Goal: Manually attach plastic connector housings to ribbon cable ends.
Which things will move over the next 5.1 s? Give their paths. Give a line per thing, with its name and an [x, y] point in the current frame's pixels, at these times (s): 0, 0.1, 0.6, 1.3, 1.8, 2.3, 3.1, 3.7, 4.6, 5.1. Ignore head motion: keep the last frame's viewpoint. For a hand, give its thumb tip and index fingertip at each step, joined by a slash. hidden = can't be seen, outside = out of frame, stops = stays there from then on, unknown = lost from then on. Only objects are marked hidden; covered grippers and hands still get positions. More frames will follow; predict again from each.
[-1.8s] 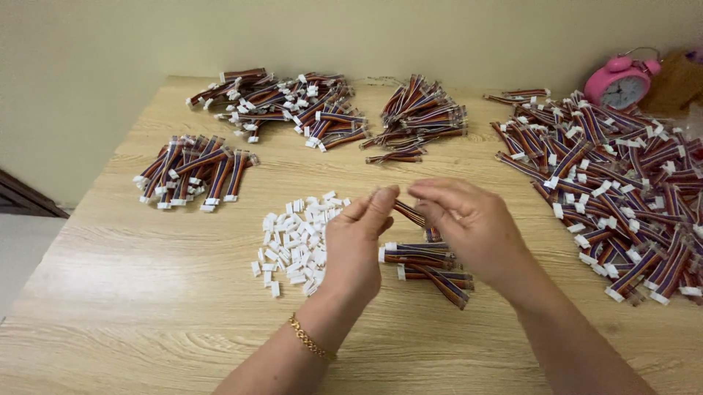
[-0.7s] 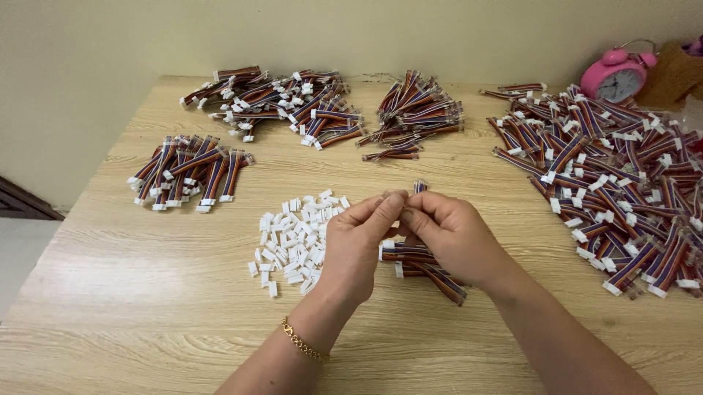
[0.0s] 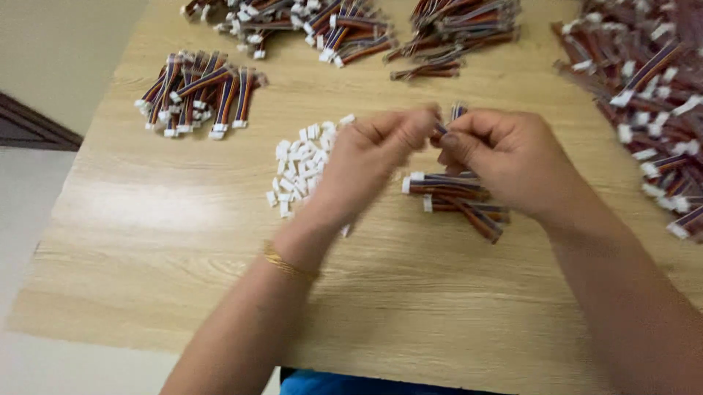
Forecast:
multicolored ribbon cable: [445, 134] [450, 140] [447, 136] [453, 139] [448, 145] [450, 144] [443, 155] [448, 158] stops
left hand: [424, 118]/[438, 132] [379, 107]/[384, 84] [386, 173]/[382, 168] [428, 151]/[426, 137] [409, 141]/[415, 132] [408, 148]/[412, 127] [409, 152]/[423, 131] [415, 156]/[426, 134] [418, 158]/[425, 135] [423, 160]/[429, 135]
right hand: [445, 141]/[441, 147] [453, 145]/[445, 150] [450, 143]/[441, 141] [454, 137]/[446, 143] [450, 146]/[443, 157] [457, 152]/[448, 163] [452, 168]/[446, 176] [458, 164]/[452, 176] [458, 171]/[449, 180] [461, 169]/[448, 172]

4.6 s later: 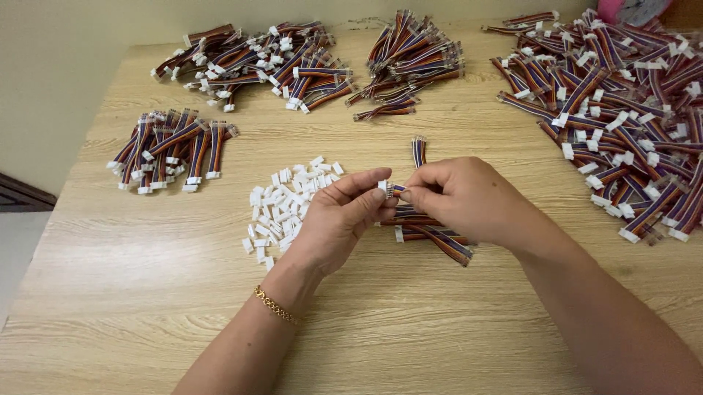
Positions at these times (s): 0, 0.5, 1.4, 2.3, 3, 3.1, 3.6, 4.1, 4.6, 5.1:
multicolored ribbon cable: [404, 192] [405, 191] [406, 193] [408, 195] [408, 196] [408, 195] [405, 196] [407, 199] [415, 208] [426, 222]
white plastic connector housing: [384, 189] [387, 188] [389, 189] [393, 193] [391, 193] [392, 194] [391, 195] [394, 198] [399, 206] [401, 209]
left hand: [379, 193]/[384, 171] [384, 194]/[386, 171] [383, 196]/[389, 184] [395, 202]/[401, 192] [393, 201]/[399, 192] [392, 202]/[399, 193] [391, 202]/[396, 192] [390, 205]/[398, 196] [399, 213]/[404, 200] [395, 216]/[403, 203]
right hand: [415, 201]/[409, 210] [416, 200]/[407, 203] [414, 202]/[410, 202] [420, 199]/[417, 210] [417, 190]/[411, 204] [419, 196]/[412, 207] [408, 204]/[410, 203] [415, 196]/[411, 210] [423, 215]/[427, 230] [436, 226]/[436, 242]

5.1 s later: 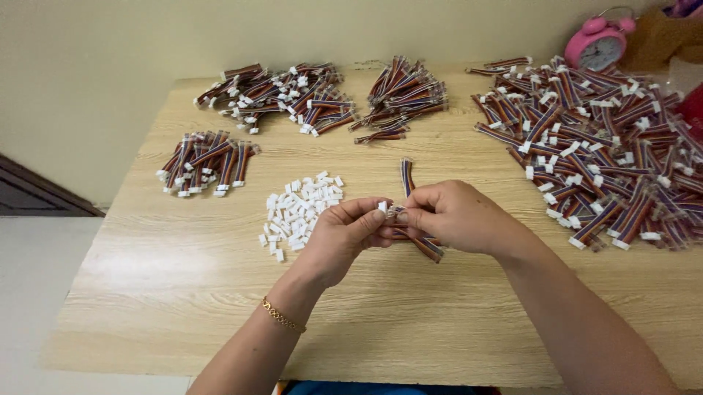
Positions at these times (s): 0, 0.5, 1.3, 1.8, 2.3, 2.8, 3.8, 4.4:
left hand: [378, 213]/[386, 203] [389, 207]/[391, 197] [388, 207]/[391, 207] [380, 211]/[389, 204] [375, 215]/[387, 203] [377, 215]/[388, 204] [381, 219]/[386, 207] [384, 221]/[392, 218]
right hand: [409, 218]/[410, 232] [401, 204]/[398, 210] [399, 219]/[393, 226] [399, 215]/[399, 224] [406, 228]/[406, 235] [402, 230]/[404, 239] [405, 227]/[408, 238] [409, 229]/[408, 237]

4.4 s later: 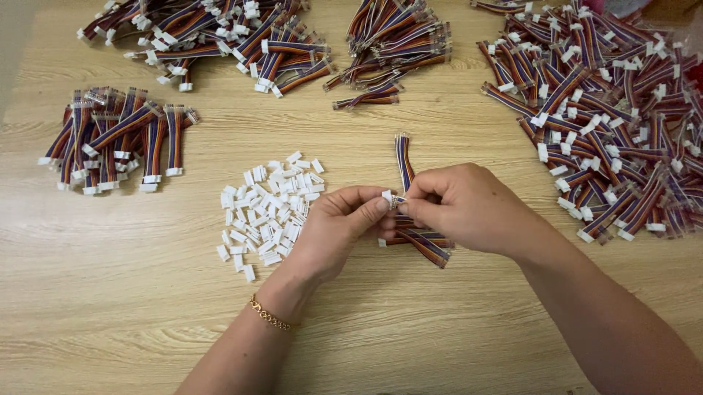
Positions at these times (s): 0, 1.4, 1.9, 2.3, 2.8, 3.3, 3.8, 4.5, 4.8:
multicolored ribbon cable: [402, 202] [426, 213] [406, 205] [405, 204] [408, 207] stops
white plastic connector housing: [388, 197] [391, 200] [391, 200] [391, 200] [394, 204] [398, 208] stops
left hand: [383, 200]/[390, 194] [385, 203]/[396, 196] [393, 208]/[403, 204] [393, 207]/[403, 206] [395, 213]/[405, 212] [401, 215]/[408, 210] [402, 217]/[409, 218] [397, 218]/[403, 222] [401, 220]/[407, 211]
right hand: [415, 212]/[414, 222] [411, 209]/[414, 216] [417, 212]/[422, 226] [416, 206]/[425, 223] [419, 207]/[423, 220] [420, 212]/[430, 220] [423, 207]/[428, 217] [416, 211]/[425, 225] [415, 213]/[431, 226]

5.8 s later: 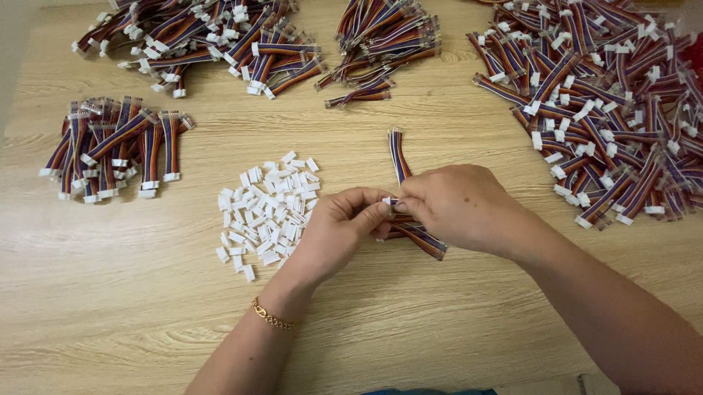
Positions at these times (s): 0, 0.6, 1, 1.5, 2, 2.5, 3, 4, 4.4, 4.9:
multicolored ribbon cable: [398, 205] [398, 205] [404, 191] [394, 190] [394, 198] stops
white plastic connector housing: [387, 202] [388, 203] [366, 191] [360, 194] hidden hidden hidden hidden hidden hidden
multicolored ribbon cable: [399, 160] [399, 160] [399, 160] [411, 128] [336, 173] [328, 193] [352, 188] [349, 182] [346, 170] [352, 148]
left hand: [386, 206]/[392, 201] [389, 210]/[396, 202] [374, 198]/[374, 180] [369, 212]/[365, 188] [373, 177]/[381, 149] [377, 175]/[387, 167] [381, 160]/[387, 157] [378, 168]/[383, 155] [364, 174]/[376, 167] [368, 176]/[381, 175]
right hand: [406, 201]/[418, 218] [405, 206]/[414, 219] [418, 151]/[426, 159] [399, 162]/[419, 164] [378, 167]/[376, 152] [399, 169]/[371, 172] [394, 191]/[391, 201] [382, 182]/[376, 188] [378, 193]/[375, 199] [380, 199]/[376, 208]

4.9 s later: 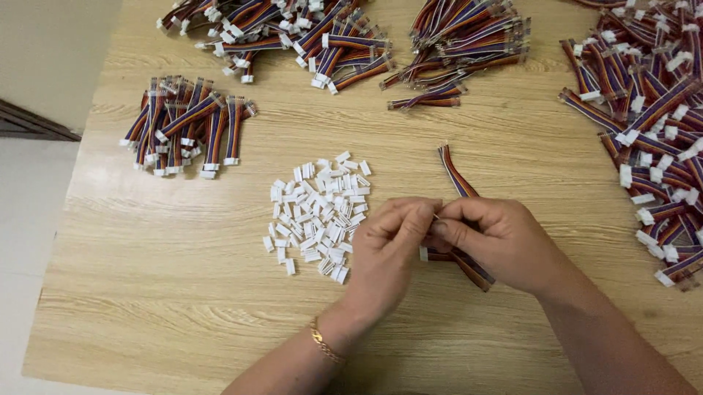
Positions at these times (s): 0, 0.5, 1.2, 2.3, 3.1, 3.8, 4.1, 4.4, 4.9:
multicolored ribbon cable: [437, 219] [456, 206] [458, 192] [460, 218] stops
white plastic connector housing: hidden hidden hidden [425, 198] [433, 206] [432, 211] stops
left hand: [431, 209]/[444, 208] [374, 171]/[367, 174] [433, 208]/[430, 205] [417, 196]/[426, 177] [421, 204]/[434, 187] [429, 211]/[435, 192] [427, 214]/[433, 193] [426, 214]/[430, 192] [425, 212]/[434, 207]
right hand: [438, 230]/[431, 238] [455, 206]/[448, 215] [461, 196]/[452, 204] [466, 224]/[461, 234] [466, 232]/[465, 247] [471, 236]/[478, 248] [470, 234]/[474, 246] [470, 236]/[468, 246] [472, 232]/[467, 245]

